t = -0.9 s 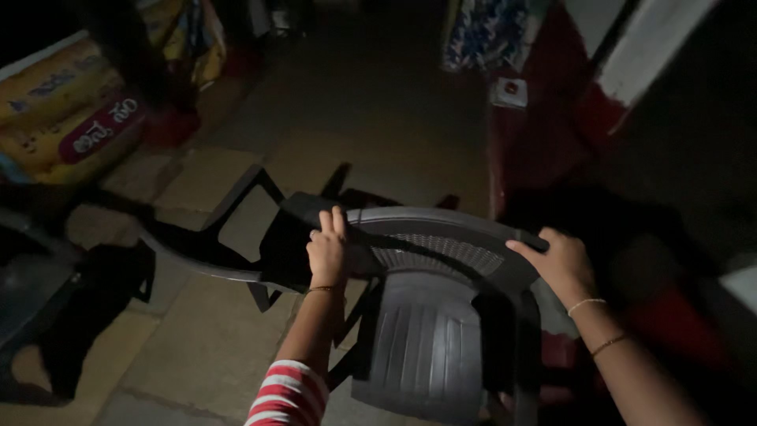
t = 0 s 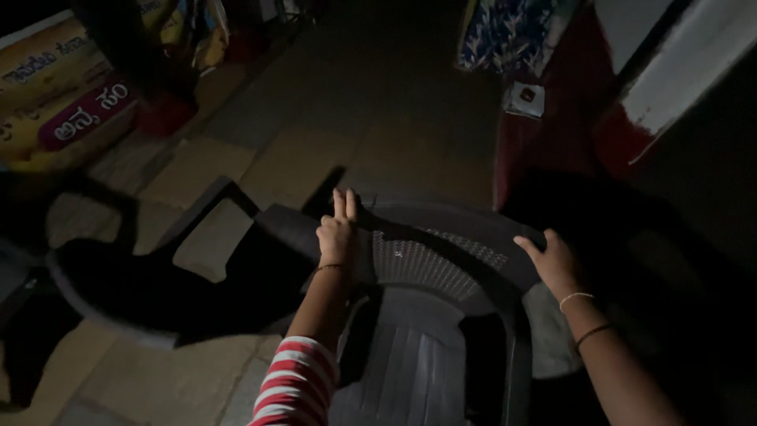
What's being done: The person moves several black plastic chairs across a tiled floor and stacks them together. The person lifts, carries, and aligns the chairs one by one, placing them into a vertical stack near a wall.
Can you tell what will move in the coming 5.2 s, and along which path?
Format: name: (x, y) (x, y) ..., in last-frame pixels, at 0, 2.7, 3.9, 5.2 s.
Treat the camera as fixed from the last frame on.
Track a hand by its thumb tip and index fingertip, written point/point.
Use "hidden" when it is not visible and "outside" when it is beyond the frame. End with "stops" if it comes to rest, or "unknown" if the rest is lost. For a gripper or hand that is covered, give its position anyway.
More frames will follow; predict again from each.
black plastic armchair with mesh backrest: (426, 308) (490, 254) (490, 254) hidden
left hand: (339, 221)/(345, 189) (274, 323)/(242, 281) (191, 418)/(136, 383) outside
right hand: (518, 240)/(545, 236) (577, 217)/(589, 198) (391, 185)/(389, 155) (113, 238)/(98, 216)

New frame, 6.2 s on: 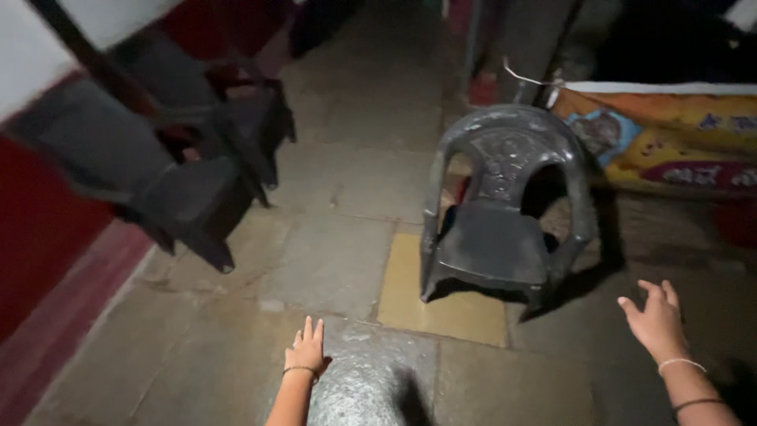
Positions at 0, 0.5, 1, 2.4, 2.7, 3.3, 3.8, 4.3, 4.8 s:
glossy dark plastic armchair with rounded ornate backrest: (500, 211) (500, 211) (500, 211) (480, 209) (482, 206) (473, 215) (462, 223) (469, 252) (459, 242)
left hand: (331, 362)/(321, 318) (357, 310)/(348, 272) (384, 283)/(378, 247) (441, 283)/(411, 265) (456, 312)/(421, 298) (453, 298)/(422, 284) (445, 300)/(409, 293) (452, 247)/(420, 232) (427, 266)/(418, 265)
right hand: (621, 298)/(644, 280) (624, 268)/(650, 252) (619, 223)/(641, 209) (522, 135)/(527, 128) (531, 137)/(533, 134) (503, 142)/(506, 134) (463, 157)/(457, 143) (459, 231)/(447, 220) (451, 243)/(439, 240)

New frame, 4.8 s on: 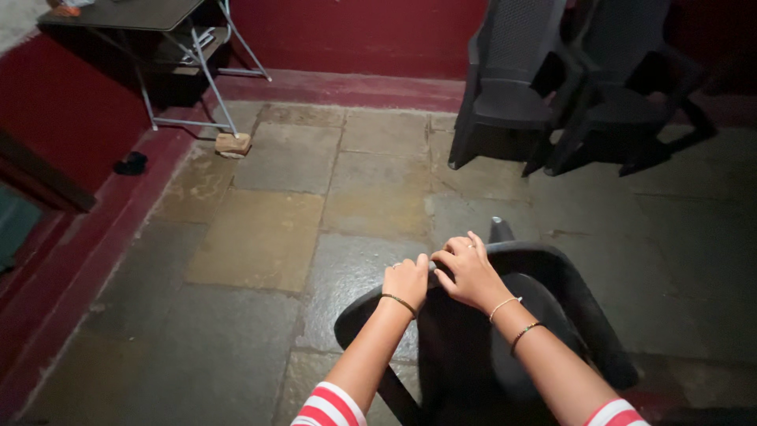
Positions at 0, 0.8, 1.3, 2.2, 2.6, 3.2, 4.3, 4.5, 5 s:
glossy dark plastic armchair with rounded ornate backrest: (479, 331) (500, 268) (504, 228) (502, 210) (504, 213) (497, 199) (458, 156) (452, 153) (432, 149)
left hand: (420, 274)/(418, 264) (466, 221)/(452, 208) (506, 216)/(483, 189) (527, 197)/(507, 192) (509, 173)/(501, 165) (519, 121)/(519, 113) (502, 103)/(502, 81) (485, 97)/(485, 66) (450, 97)/(439, 67)
right hand: (437, 273)/(436, 259) (465, 197)/(468, 187) (494, 154)/(495, 149) (501, 126)/(506, 118) (530, 122)/(540, 120) (583, 128)/(591, 141) (513, 98)/(527, 97) (498, 88)/(513, 89) (465, 81)/(473, 78)

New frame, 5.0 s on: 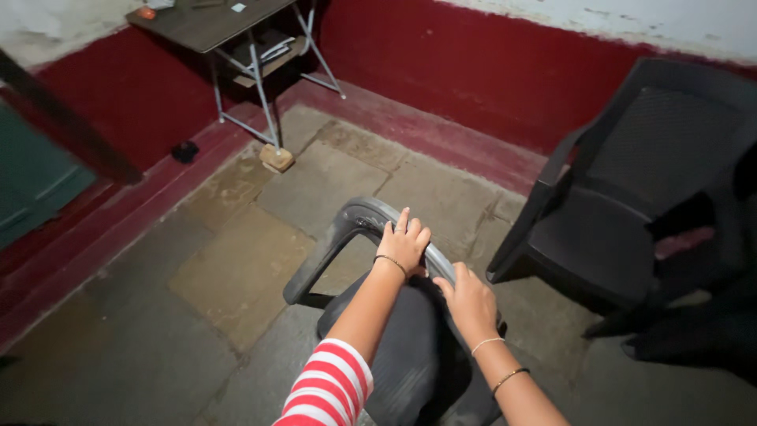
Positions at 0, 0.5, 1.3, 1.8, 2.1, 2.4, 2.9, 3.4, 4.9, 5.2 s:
glossy dark plastic armchair with rounded ornate backrest: (400, 310) (386, 301) (381, 271) (414, 265) (429, 243) (442, 236) (443, 212) (435, 190) (410, 119) (416, 120)
left hand: (425, 276)/(427, 229) (403, 263)/(389, 214) (369, 235)/(351, 205) (423, 215)/(414, 185) (418, 200)/(411, 170) (428, 181)/(429, 160) (461, 147)/(465, 130) (451, 135)/(452, 116) (366, 113)/(343, 100) (369, 114)/(350, 101)
right hand: (437, 279)/(456, 274) (409, 256)/(419, 238) (389, 219)/(396, 199) (457, 203)/(463, 182) (453, 184)/(463, 171) (470, 177)/(480, 166) (513, 173)/(527, 169) (481, 180)/(490, 171) (403, 76)/(403, 58) (407, 70)/(405, 49)

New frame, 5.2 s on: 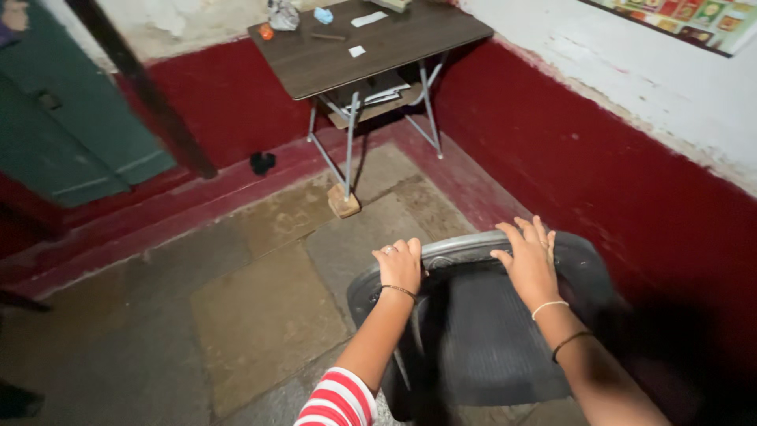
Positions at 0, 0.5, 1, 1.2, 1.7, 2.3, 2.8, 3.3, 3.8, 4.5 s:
glossy dark plastic armchair with rounded ornate backrest: (479, 319) (525, 307) (544, 278) (531, 263) (525, 246) (505, 261) (467, 269) (455, 261) (449, 255) (428, 256)
left hand: (425, 271)/(407, 248) (449, 277)/(428, 258) (503, 290)/(473, 276) (523, 290)/(484, 267) (550, 273)/(497, 248) (477, 223)/(464, 186) (431, 213)/(424, 213) (387, 228)/(384, 229) (373, 240)/(376, 240) (336, 265)/(341, 265)
right hand: (492, 252)/(500, 224) (518, 238)/(512, 209) (517, 214)/(496, 189) (486, 211)/(483, 187) (522, 189)/(521, 172) (512, 208)/(506, 197) (470, 234)/(458, 219) (437, 237)/(428, 231) (490, 266)/(465, 245) (461, 236)/(434, 233)

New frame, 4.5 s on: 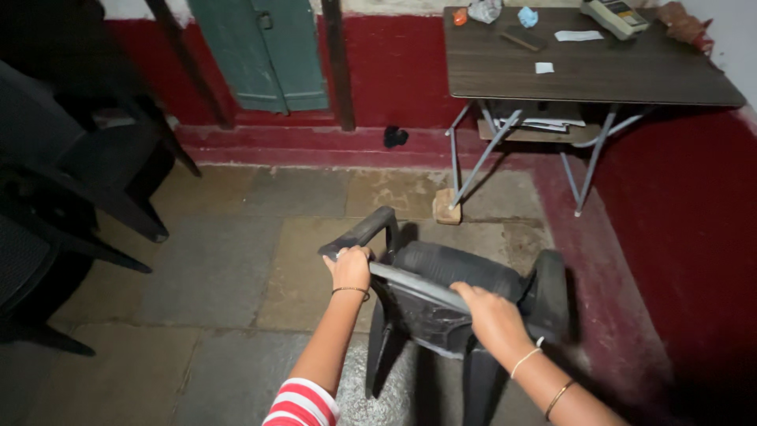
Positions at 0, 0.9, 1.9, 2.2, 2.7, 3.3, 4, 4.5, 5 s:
glossy dark plastic armchair with rounded ornate backrest: (444, 302) (465, 261) (530, 253) (534, 259) (531, 254) (502, 246) (495, 237) (545, 209) (576, 218)
left hand: (364, 258)/(369, 260) (423, 278)/(420, 262) (538, 279)/(545, 258) (550, 271)/(551, 245) (552, 255)/(539, 227) (553, 264)/(529, 226) (539, 256)/(519, 214) (613, 245)/(590, 196) (655, 256)/(623, 212)
right hand: (481, 306)/(457, 287) (526, 230)/(521, 228) (624, 218)/(609, 212) (604, 206)/(603, 202) (548, 209)/(556, 192) (535, 192)/(559, 173) (519, 189)/(529, 170) (580, 172)/(583, 150) (642, 166)/(638, 148)

